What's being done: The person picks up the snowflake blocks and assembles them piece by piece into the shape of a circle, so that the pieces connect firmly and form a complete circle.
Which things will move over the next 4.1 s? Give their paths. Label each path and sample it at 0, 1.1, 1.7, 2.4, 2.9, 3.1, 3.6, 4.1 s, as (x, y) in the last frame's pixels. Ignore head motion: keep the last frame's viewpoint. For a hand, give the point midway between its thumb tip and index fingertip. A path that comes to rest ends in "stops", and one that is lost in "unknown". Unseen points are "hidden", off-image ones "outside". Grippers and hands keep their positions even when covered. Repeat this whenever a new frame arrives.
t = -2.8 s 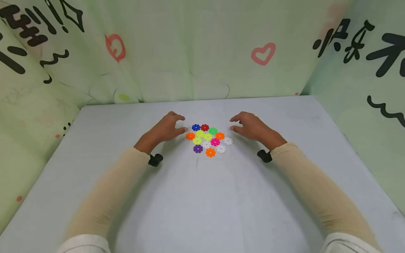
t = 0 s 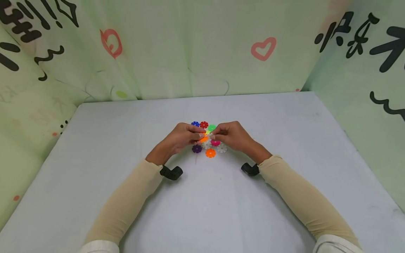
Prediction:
orange snowflake block: (203, 139) (201, 134) (199, 137) (199, 136) (200, 137) (199, 137) (197, 139) (194, 144)
white snowflake block: (209, 136) (205, 129) (205, 133) (205, 130) (206, 131) (205, 132) (203, 135) (199, 138)
orange snowflake block: hidden (223, 136) (216, 128) (213, 129) (213, 129) (212, 129) (209, 131) (205, 133)
right hand: (217, 137) (227, 137) (222, 126) (219, 127) (220, 126) (218, 126) (216, 125) (218, 141)

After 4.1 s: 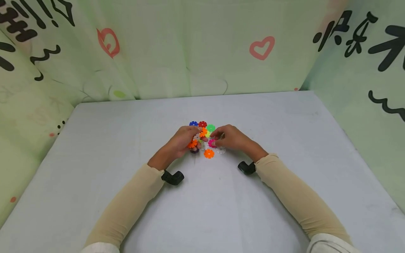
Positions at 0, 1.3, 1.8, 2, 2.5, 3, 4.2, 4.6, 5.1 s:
pink snowflake block: (213, 143) (211, 131) (210, 133) (210, 132) (210, 132) (207, 132) (201, 130) (203, 132) (207, 133)
white snowflake block: (221, 148) (221, 148) (221, 148) (221, 148) (221, 148) (221, 148) (220, 148) (216, 138) (214, 131)
right hand: (217, 141) (218, 131) (216, 133) (216, 133) (216, 133) (216, 134) (226, 147) (222, 136) (221, 128)

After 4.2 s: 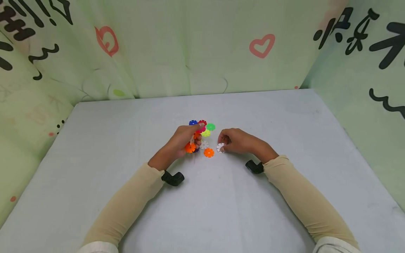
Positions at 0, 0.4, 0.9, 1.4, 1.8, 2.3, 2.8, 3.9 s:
orange snowflake block: (190, 148) (191, 149) (194, 151) (192, 150) (190, 152) (187, 152) (190, 151) (188, 155)
white snowflake block: (192, 141) (193, 142) (196, 144) (195, 142) (192, 145) (190, 145) (189, 144) (187, 148)
orange snowflake block: (197, 136) (197, 136) (201, 138) (199, 137) (197, 140) (195, 141) (192, 137) (190, 141)
pink snowflake block: (201, 129) (202, 131) (206, 132) (204, 131) (202, 133) (198, 132) (194, 132) (192, 135)
white snowflake block: (220, 147) (216, 137) (214, 130) (212, 129) (209, 131) (207, 133) (201, 126) (198, 130)
right hand: (226, 146) (222, 135) (220, 127) (218, 127) stops

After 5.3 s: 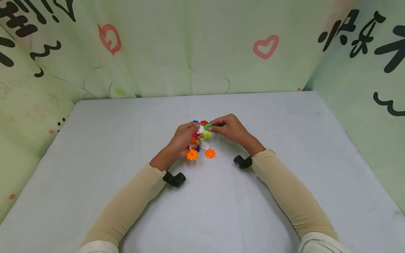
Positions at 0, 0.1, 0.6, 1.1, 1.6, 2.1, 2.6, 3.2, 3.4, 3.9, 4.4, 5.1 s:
orange snowflake block: (192, 155) (191, 155) (189, 155) (190, 159) (194, 158) (199, 159) (199, 160) (203, 163) (203, 163) (203, 164) (202, 160) (199, 164)
white snowflake block: (190, 148) (190, 147) (187, 148) (189, 150) (191, 151) (194, 154) (194, 155) (197, 158) (197, 158) (197, 158) (195, 157) (192, 160)
orange snowflake block: (194, 141) (193, 140) (191, 141) (191, 143) (188, 144) (189, 147) (189, 148) (193, 151) (193, 151) (192, 152) (188, 152) (186, 156)
pink snowflake block: (196, 135) (195, 134) (193, 136) (193, 137) (190, 138) (191, 140) (190, 142) (194, 144) (194, 144) (193, 145) (185, 145) (183, 149)
white snowflake block: (201, 129) (200, 129) (197, 130) (197, 131) (194, 131) hidden hidden (196, 138) (196, 138) (195, 139) (187, 138) (185, 142)
green snowflake block: (208, 126) (207, 127) (203, 128) (203, 128) (199, 127) hidden hidden (200, 133) (199, 133) (194, 133) (189, 132) (188, 135)
yellow snowflake block: (208, 135) (208, 135) (208, 135) (208, 135) (208, 135) (207, 136) (211, 129) (207, 125) (206, 126) (203, 128) (194, 125) (192, 129)
left hand: (206, 125) (205, 125) (203, 126) (204, 126) (200, 122) (204, 124) (205, 126) (208, 128) (208, 128) (207, 130) (200, 126) (197, 126)
right hand: (214, 128) (213, 128) (213, 130) (212, 129) (212, 133) (212, 137) (216, 127) (213, 123) (212, 123) (210, 126) (213, 133) (211, 144)

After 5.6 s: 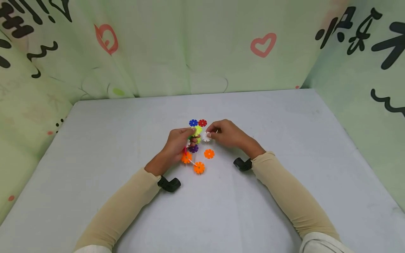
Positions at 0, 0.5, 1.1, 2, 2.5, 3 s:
white snowflake block: (206, 136) (205, 131) (204, 131) (194, 124) stops
right hand: (213, 135) (213, 131) (211, 134) (212, 124) stops

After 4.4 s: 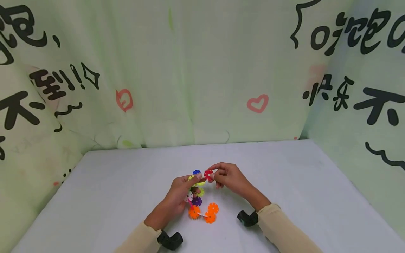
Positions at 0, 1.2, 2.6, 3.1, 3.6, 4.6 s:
orange snowflake block: (210, 218) (214, 214) (214, 223) (216, 225) (211, 229) (219, 215)
white snowflake block: (202, 215) (205, 213) (206, 223) (208, 225) (203, 228) (213, 219)
orange snowflake block: (194, 212) (195, 214) (197, 222) (199, 224) (194, 227) (204, 223)
pink snowflake block: (190, 204) (190, 207) (191, 216) (193, 217) (189, 219) (197, 221)
white snowflake block: (189, 197) (184, 201) (186, 209) (188, 210) (184, 211) (189, 217)
green snowflake block: (190, 190) (184, 193) (187, 199) (188, 201) (185, 202) (186, 209)
yellow snowflake block: (192, 180) (187, 186) (189, 192) (190, 193) (189, 194) (182, 201)
white snowflake block: (200, 176) (190, 179) hidden hidden hidden (184, 192)
red snowflake block: (208, 175) (196, 174) (196, 182) (198, 182) (197, 183) (189, 185)
orange snowflake block: (213, 208) (213, 208) (209, 178) (206, 178) (203, 179) (194, 178)
right hand: (214, 173) (214, 180) (216, 177) (213, 179) (209, 181) (204, 187)

